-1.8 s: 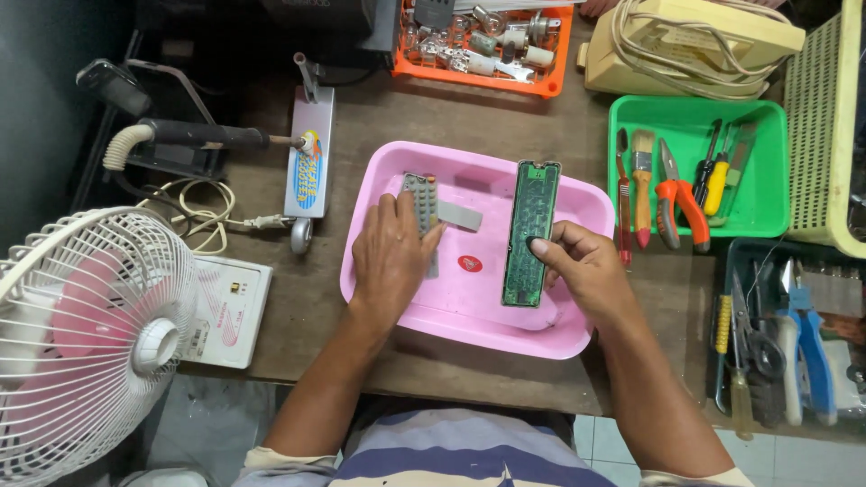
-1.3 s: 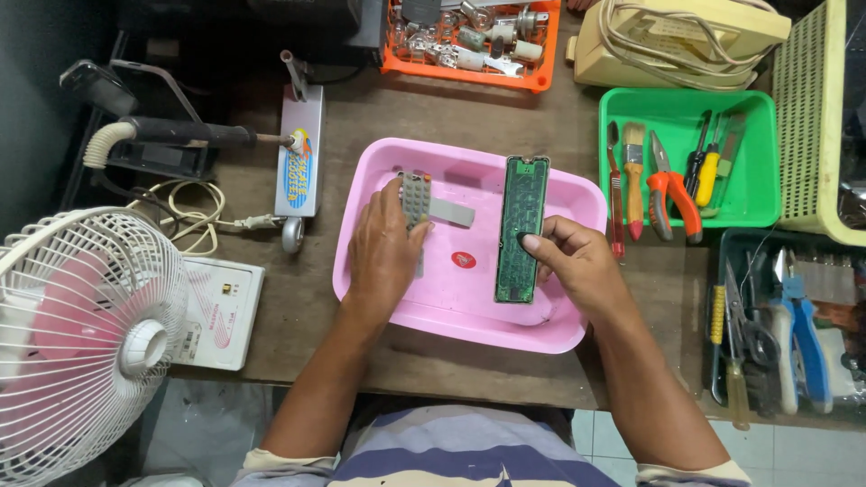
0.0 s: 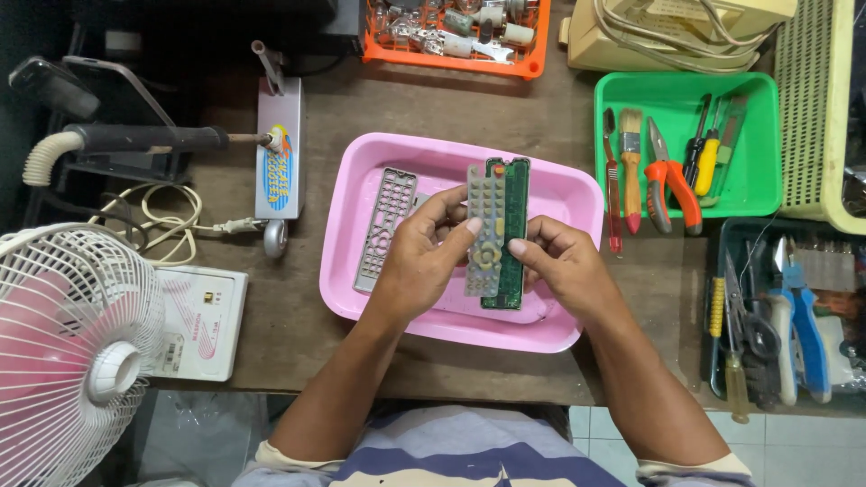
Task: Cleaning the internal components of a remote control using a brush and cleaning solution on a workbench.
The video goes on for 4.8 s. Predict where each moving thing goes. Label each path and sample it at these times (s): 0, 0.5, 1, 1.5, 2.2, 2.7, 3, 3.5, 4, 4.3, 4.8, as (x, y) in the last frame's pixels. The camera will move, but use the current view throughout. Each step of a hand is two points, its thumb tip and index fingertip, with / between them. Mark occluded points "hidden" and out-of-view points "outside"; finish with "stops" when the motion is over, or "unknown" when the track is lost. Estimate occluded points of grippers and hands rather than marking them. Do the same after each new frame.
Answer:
green circuit board in remote back shell: (510, 233) (507, 233) (507, 235) (508, 237) (503, 241) (496, 231) (471, 219) (464, 221) stops
grey rubber keypad: (486, 230) (483, 235) (484, 233) (488, 233) (497, 233) (487, 224) (464, 217) stops
left hand: (479, 223)/(482, 187) (477, 236)/(472, 196) (478, 229)/(466, 206) (483, 228)/(472, 206) (465, 203)/(464, 198) (462, 169)/(523, 175) (420, 167)/(482, 168) (417, 168)/(482, 171) (413, 168)/(484, 174) (405, 167)/(484, 173) (411, 164)/(485, 173)
right hand: (513, 243)/(510, 245) (513, 240)/(508, 242) (511, 247)/(506, 247) (513, 244)/(504, 245) (515, 246)/(505, 247) (521, 236)/(530, 220) (472, 292)/(503, 249) (462, 282)/(482, 260) (462, 290)/(480, 262) (473, 289)/(487, 260) (510, 264)/(478, 255)

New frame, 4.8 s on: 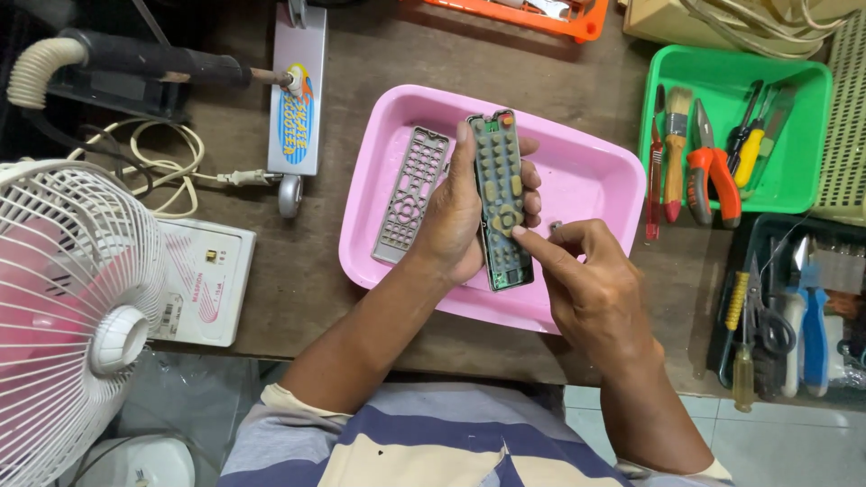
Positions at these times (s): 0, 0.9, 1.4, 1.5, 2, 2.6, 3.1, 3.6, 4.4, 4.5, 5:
green circuit board in remote back shell: (501, 200) (504, 202) (505, 204) (505, 205) (505, 207) (505, 208) (510, 212) (519, 204) stops
grey rubber keypad: (501, 195) (505, 196) (505, 199) (505, 199) (506, 202) (506, 202) (512, 205) (519, 199) stops
left hand: (457, 127)/(533, 145) (451, 128)/(539, 147) (459, 131)/(541, 151) (461, 130)/(543, 150) (464, 132)/(545, 154) (466, 135)/(543, 157) (472, 134)/(551, 156) (534, 173)/(539, 157) stops
right hand: (551, 248)/(520, 236) (537, 252)/(522, 231) (528, 251)/(519, 226) (528, 252)/(519, 226) (526, 256)/(516, 231) (526, 259)/(520, 227) (518, 247)/(511, 226) (522, 242)/(518, 223) stops

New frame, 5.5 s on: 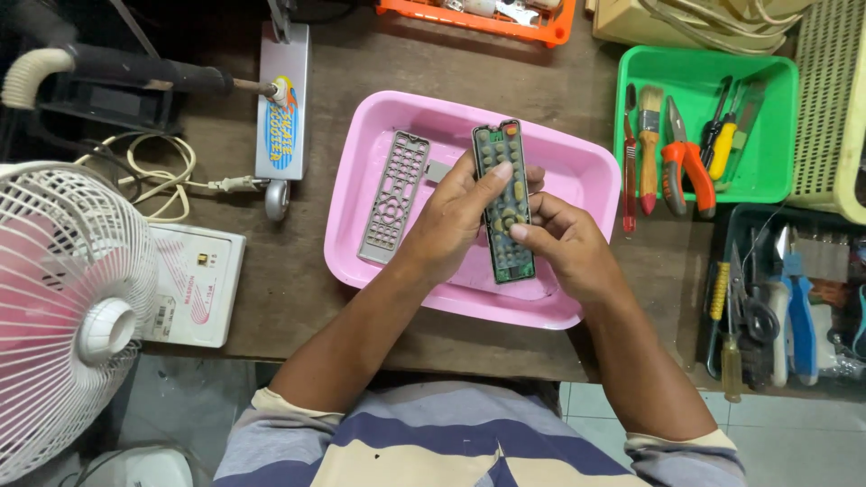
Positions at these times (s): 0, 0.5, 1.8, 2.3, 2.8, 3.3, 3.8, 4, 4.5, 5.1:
green circuit board in remote back shell: (505, 202) (529, 266) (523, 277) (512, 225) (503, 212) (509, 241) (519, 238) (529, 240) (528, 230) (526, 217)
grey rubber keypad: (505, 196) (529, 260) (526, 269) (515, 218) (506, 205) (512, 235) (520, 232) (530, 233) (530, 223) (528, 212)
left hand: (504, 168)/(516, 158) (533, 259)/(531, 238) (537, 263)/(542, 228) (526, 212)/(528, 197) (512, 188)/(509, 171) (520, 218)/(514, 196) (528, 224)/(518, 186) (524, 222)/(526, 185) (516, 213)/(520, 175) (514, 212)/(517, 183)
right hand: (509, 228)/(502, 218) (530, 291)/(526, 279) (582, 217)/(557, 199) (566, 195)/(549, 152) (544, 203)/(563, 193) (523, 216)/(529, 207) (525, 215)/(528, 208) (534, 215)/(538, 210) (553, 200)/(551, 195) (542, 214)/(532, 204)

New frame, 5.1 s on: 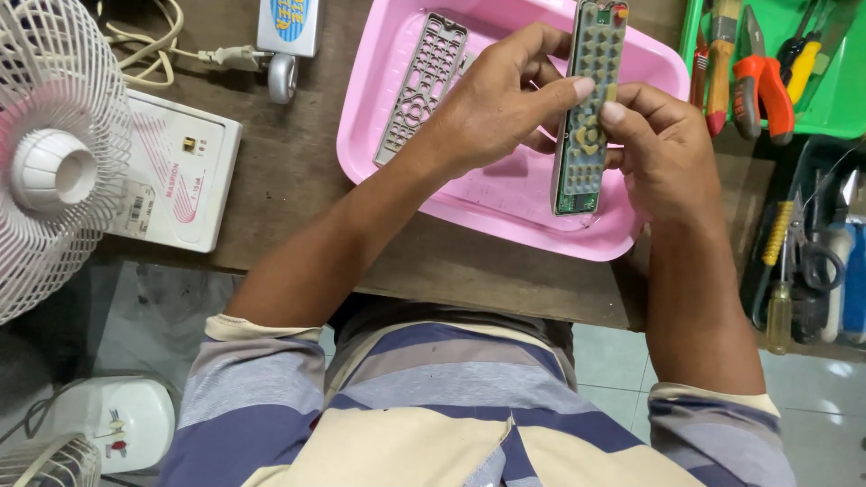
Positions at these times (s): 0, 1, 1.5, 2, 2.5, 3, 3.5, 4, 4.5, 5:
green circuit board in remote back shell: (589, 108) (575, 119) (576, 117) (576, 119) (576, 129) (693, 92) (646, 91) (638, 102) (631, 107) (637, 101)
grey rubber keypad: (591, 101) (579, 112) (579, 110) (579, 112) (580, 122) (713, 85) (664, 85) (650, 96) (639, 99) (644, 93)
grey perforated remote front cover: (421, 89) (421, 89) (421, 89) (421, 89) (421, 89) (421, 89) (421, 89) (421, 89) (462, 44) (460, 66)
left hand: (586, 83)/(586, 57) (580, 69)/(578, 63) (579, 71)/(575, 65) (580, 73)/(572, 70) (580, 75)/(568, 78) (565, 41)/(541, 78) (518, 2)/(498, 30) (480, 48)/(468, 26) (422, 75)/(438, 47) (456, 91)/(442, 34)
right hand: (607, 108)/(589, 104) (587, 124)/(585, 118) (584, 129)/(584, 119) (586, 128)/(578, 116) (586, 131)/(571, 121) (724, 96)/(655, 96) (676, 94)/(624, 103) (661, 96)/(640, 113) (647, 97)/(624, 106) (651, 93)/(623, 91)

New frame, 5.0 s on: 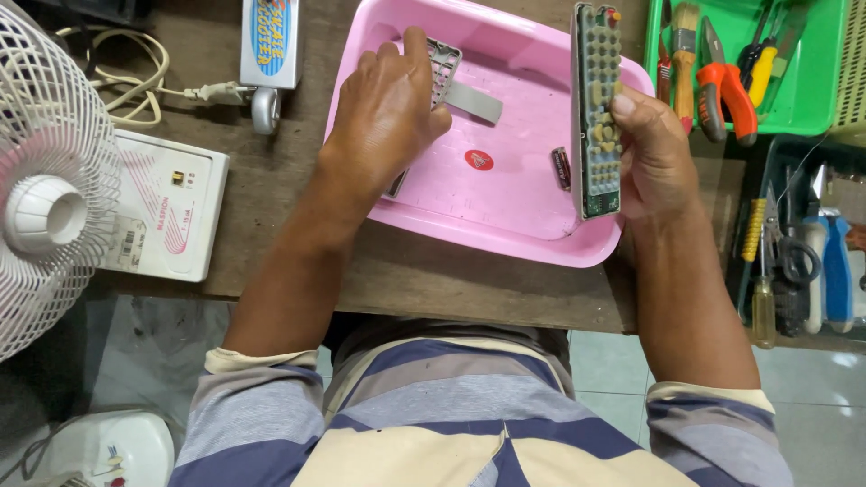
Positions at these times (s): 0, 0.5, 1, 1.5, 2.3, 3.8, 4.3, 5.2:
green circuit board in remote back shell: (597, 112) (591, 111) (580, 114) (578, 116) (548, 133) (477, 183) stops
grey rubber keypad: (602, 104) (594, 103) (583, 106) (580, 107) (549, 124) (397, 95) stops
grey perforated remote front cover: (433, 88) (463, 100) (479, 105) (479, 106) (437, 69) (458, 46) (453, 36) (477, 58)
wooden paintbrush with red tip: (683, 68) (683, 68) (683, 68) (683, 68) (683, 68) (683, 66) (679, 58) (742, 2)
left hand: (432, 111)/(414, 58) (476, 76)/(477, 50) (499, 61)/(496, 46) (502, 65)/(500, 48) outside/(471, 5) outside/(499, 18) outside/(505, 2) (463, 1)/(532, 24)
right hand: (610, 104)/(586, 103) (606, 102)/(586, 112) (596, 107)/(575, 105) (593, 109)/(574, 106) (561, 126)/(553, 129) (725, 67)/(695, 37) (709, 79)/(685, 57) (653, 30)/outside

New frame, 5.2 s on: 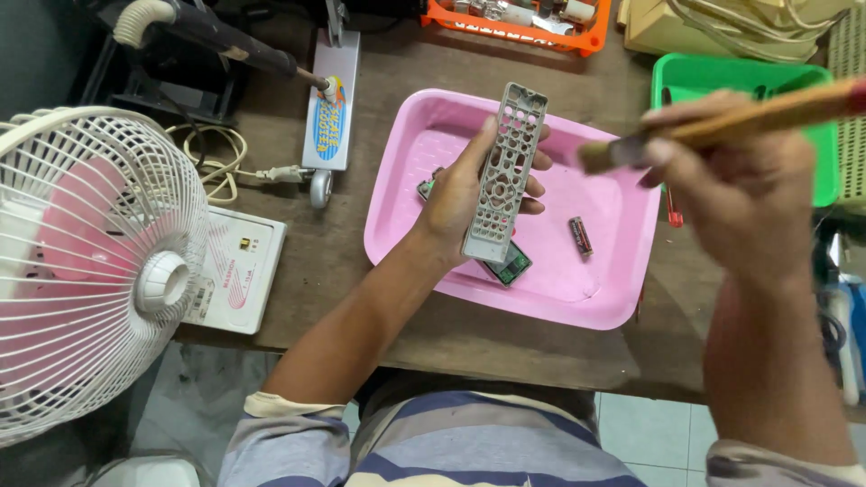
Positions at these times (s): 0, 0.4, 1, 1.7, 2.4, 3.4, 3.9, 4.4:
grey perforated remote front cover: (505, 173) (515, 179) (511, 178) (513, 181) (512, 184) (539, 182) (558, 179) (559, 181)
wooden paintbrush with red tip: (724, 127) (588, 222) (606, 195) (603, 170) (648, 145) (593, 215) (621, 206) (621, 209)
left hand: (492, 119)/(550, 132) (509, 129)/(564, 149) (503, 126)/(561, 138) (506, 128)/(551, 159) (507, 128)/(564, 141) (487, 174)/(477, 109) (532, 149)/(527, 93) (466, 145)/(467, 116)
right hand: (651, 144)/(653, 119) (521, 234)/(523, 210) (542, 193)/(548, 171) (555, 148)/(558, 128) (582, 132)/(588, 116) (544, 215)/(550, 246) (558, 206)/(561, 242) (563, 206)/(557, 239)

